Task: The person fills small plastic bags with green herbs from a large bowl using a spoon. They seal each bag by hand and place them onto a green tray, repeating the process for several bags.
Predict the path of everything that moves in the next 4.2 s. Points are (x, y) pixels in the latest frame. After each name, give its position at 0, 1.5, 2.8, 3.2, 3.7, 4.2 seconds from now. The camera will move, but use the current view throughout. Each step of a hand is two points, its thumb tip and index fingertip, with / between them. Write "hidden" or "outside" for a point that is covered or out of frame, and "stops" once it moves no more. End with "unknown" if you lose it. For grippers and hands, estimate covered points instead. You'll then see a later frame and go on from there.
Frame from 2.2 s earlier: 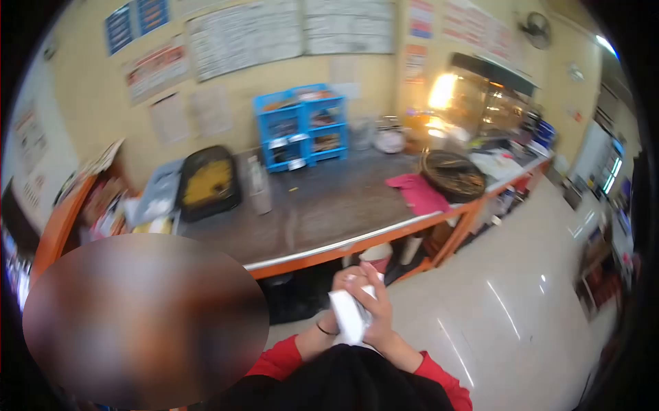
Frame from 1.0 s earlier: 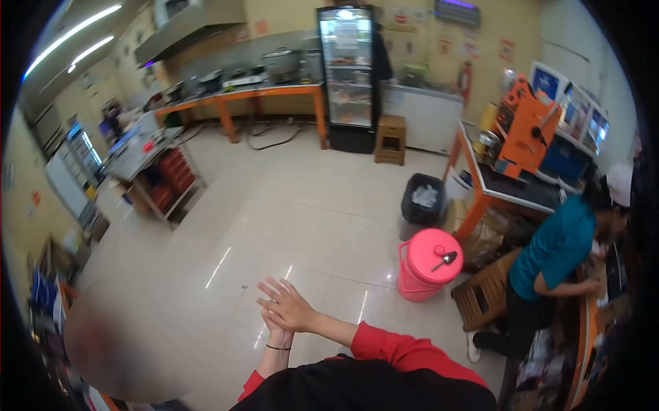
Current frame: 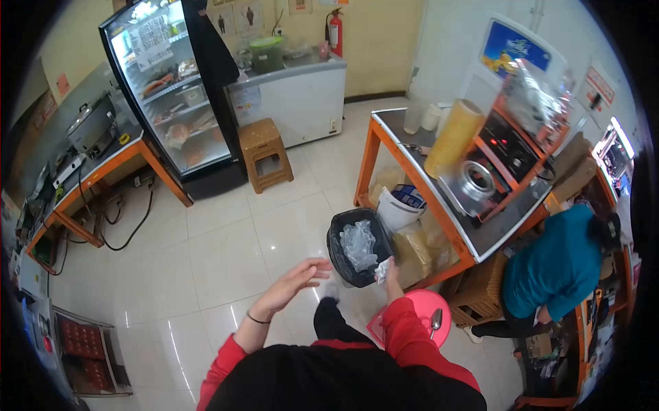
round green plastic lid: (266, 42) (266, 42) (306, 59) (300, 55) stops
small clear zip bag: hidden hidden (319, 63) (311, 61) (312, 61) (275, 36)
left hand: (312, 266)/(328, 263) (259, 52)/(260, 52) (252, 46)/(248, 47) (251, 44)/(246, 44) (260, 39)/(258, 38) (271, 36)/(271, 35)
right hand: (392, 256)/(381, 264) (291, 39)/(291, 41) (324, 63)/(325, 64) (309, 62)/(311, 61) (308, 62)/(310, 62) (276, 34)/(277, 33)

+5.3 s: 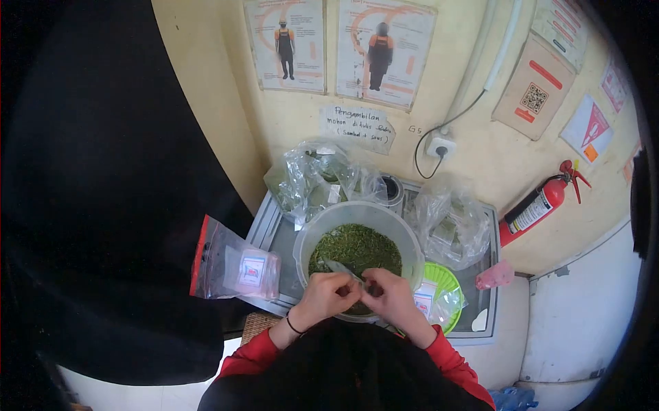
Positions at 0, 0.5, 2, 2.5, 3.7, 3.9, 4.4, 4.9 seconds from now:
black measuring spoon: (381, 290) (381, 290) (358, 298) (363, 297) (392, 242) (392, 250) (387, 288) (387, 288)
small clear zip bag: (344, 273) (300, 261) (315, 246) (316, 246) (344, 259) (348, 257) (355, 261) (362, 280)
left hand: (356, 292)/(352, 288) (320, 268)/(299, 240) (323, 249)/(303, 218) (321, 248)/(304, 220) (356, 268)/(342, 234) (361, 268)/(343, 230) (356, 285)/(360, 254) (350, 262)/(357, 263)
right hand: (366, 285)/(372, 282) (347, 260)/(358, 244) (372, 298)/(367, 300) (374, 297)/(368, 295) (402, 256)/(396, 244) (392, 256)/(389, 246) (380, 248)/(377, 242) (375, 268)/(375, 266)

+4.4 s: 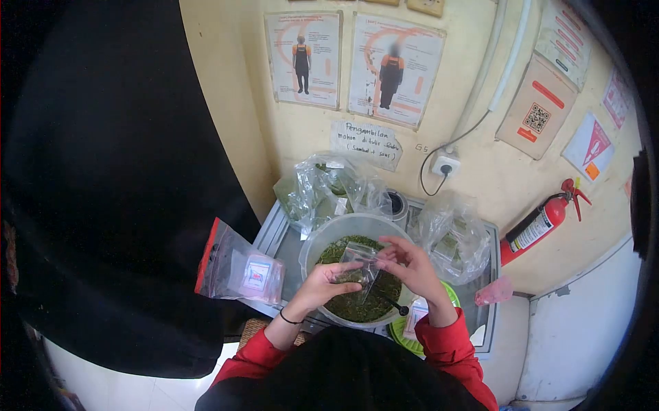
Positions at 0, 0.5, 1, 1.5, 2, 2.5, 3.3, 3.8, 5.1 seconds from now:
small clear zip bag: (358, 268) (364, 286) (375, 294) hidden hidden hidden hidden hidden hidden
small clear zip bag: hidden hidden hidden hidden hidden hidden (449, 311) (453, 295) (360, 270)
left hand: (358, 290)/(363, 262) (354, 268)/(360, 269) (368, 280)/(372, 281) (372, 267)/(374, 238) (439, 242)/(443, 238) (428, 244)/(450, 230) (383, 308)/(392, 292) outside (368, 277)/(367, 280)
right hand: (383, 256)/(379, 250) (377, 275)/(377, 273) (393, 287)/(393, 283) (473, 263)/(482, 250) (457, 244)/(461, 236) (458, 264)/(468, 251) (445, 318)/(448, 318) (461, 298)/(461, 297) (374, 285)/(374, 274)

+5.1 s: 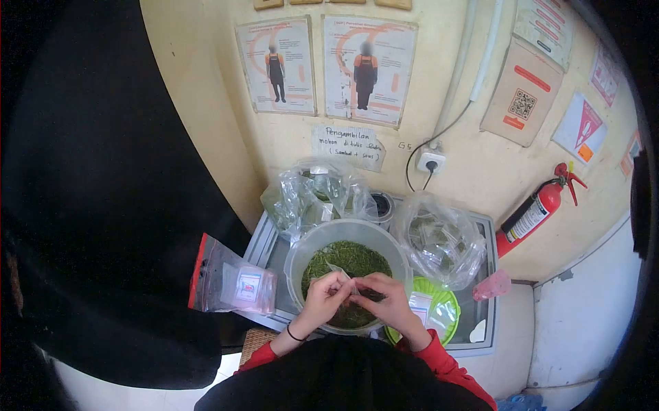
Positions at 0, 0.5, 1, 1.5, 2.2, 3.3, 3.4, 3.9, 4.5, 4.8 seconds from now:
black measuring spoon: (371, 298) (371, 298) (371, 298) (371, 298) (374, 306) (374, 256) (395, 270) (397, 272) stops
small clear zip bag: (342, 278) (347, 276) (336, 277) (310, 275) (305, 269) (327, 276) (328, 274) (350, 286) (359, 304) (359, 294)
left hand: (351, 284)/(350, 287) (355, 296)/(349, 297) (343, 290)/(330, 297) (328, 280)/(309, 255) (322, 271)/(302, 248) (344, 283)/(326, 254) (347, 282)/(326, 252) (340, 276)/(343, 271) (352, 288)/(357, 286) (346, 279)/(351, 275)
right hand: (356, 292)/(356, 282) (361, 294)/(365, 289) (352, 287)/(355, 278) (351, 274)/(361, 266) (377, 306)/(374, 304) (389, 271)/(380, 258) (391, 271)/(384, 256) (365, 276)/(364, 273) (362, 292)/(362, 289) (378, 289)/(379, 284)

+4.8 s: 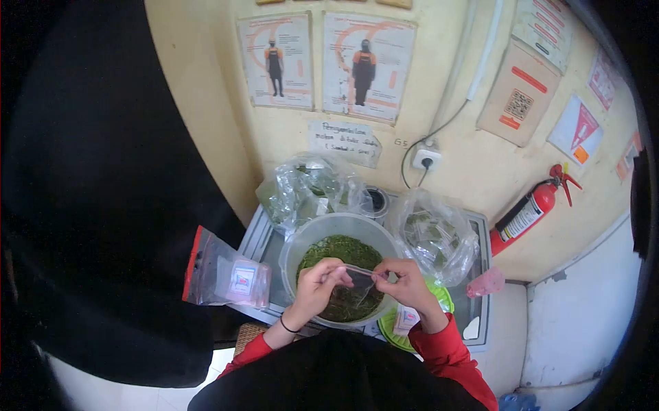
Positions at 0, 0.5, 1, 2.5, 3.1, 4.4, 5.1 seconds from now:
black measuring spoon: (396, 267) (396, 267) (396, 267) (396, 267) (359, 306) (362, 262) hidden
small clear zip bag: hidden (437, 310) (441, 296) (323, 272) (304, 263) (335, 273) (338, 278)
left hand: (341, 271)/(346, 267) (339, 268)/(329, 241) (377, 296)/(378, 285) (330, 277)/(323, 256) (319, 264)/(295, 241) (347, 278)/(334, 247) (341, 277)/(338, 252)
right hand: (373, 281)/(374, 277) (439, 297)/(441, 292) (442, 295)/(441, 292) (343, 271)/(350, 258) (362, 310)/(365, 309) (382, 272)/(376, 260) (361, 268)/(356, 265)

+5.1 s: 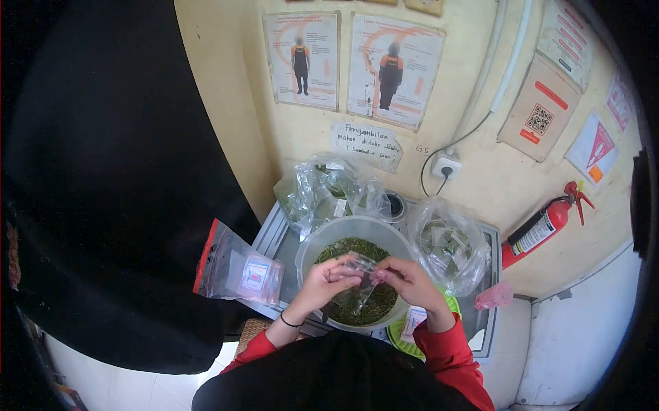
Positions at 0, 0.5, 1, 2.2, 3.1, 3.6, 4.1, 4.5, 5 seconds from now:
black measuring spoon: hidden hidden hidden hidden hidden hidden hidden (369, 311) (382, 288)
small clear zip bag: (355, 282) (361, 288) (365, 299) hidden hidden hidden hidden hidden hidden
small clear zip bag: hidden hidden hidden (447, 311) (367, 286) (348, 283) (319, 261) (314, 260) (317, 254)
left hand: (358, 281)/(357, 256) (352, 271)/(356, 270) (361, 281)/(366, 281) (377, 299)/(380, 290) (372, 296)/(363, 300) (355, 289)/(352, 260) (332, 258)/(317, 235) (328, 257)/(316, 235) (330, 257)/(313, 228)
right hand: (379, 274)/(374, 270) (376, 273)/(375, 274) (374, 287)/(376, 281) (451, 306)/(448, 304) (387, 285)/(391, 282) (356, 275)/(363, 273) (365, 294)/(364, 291) (366, 315)/(362, 314) (388, 283)/(383, 282)

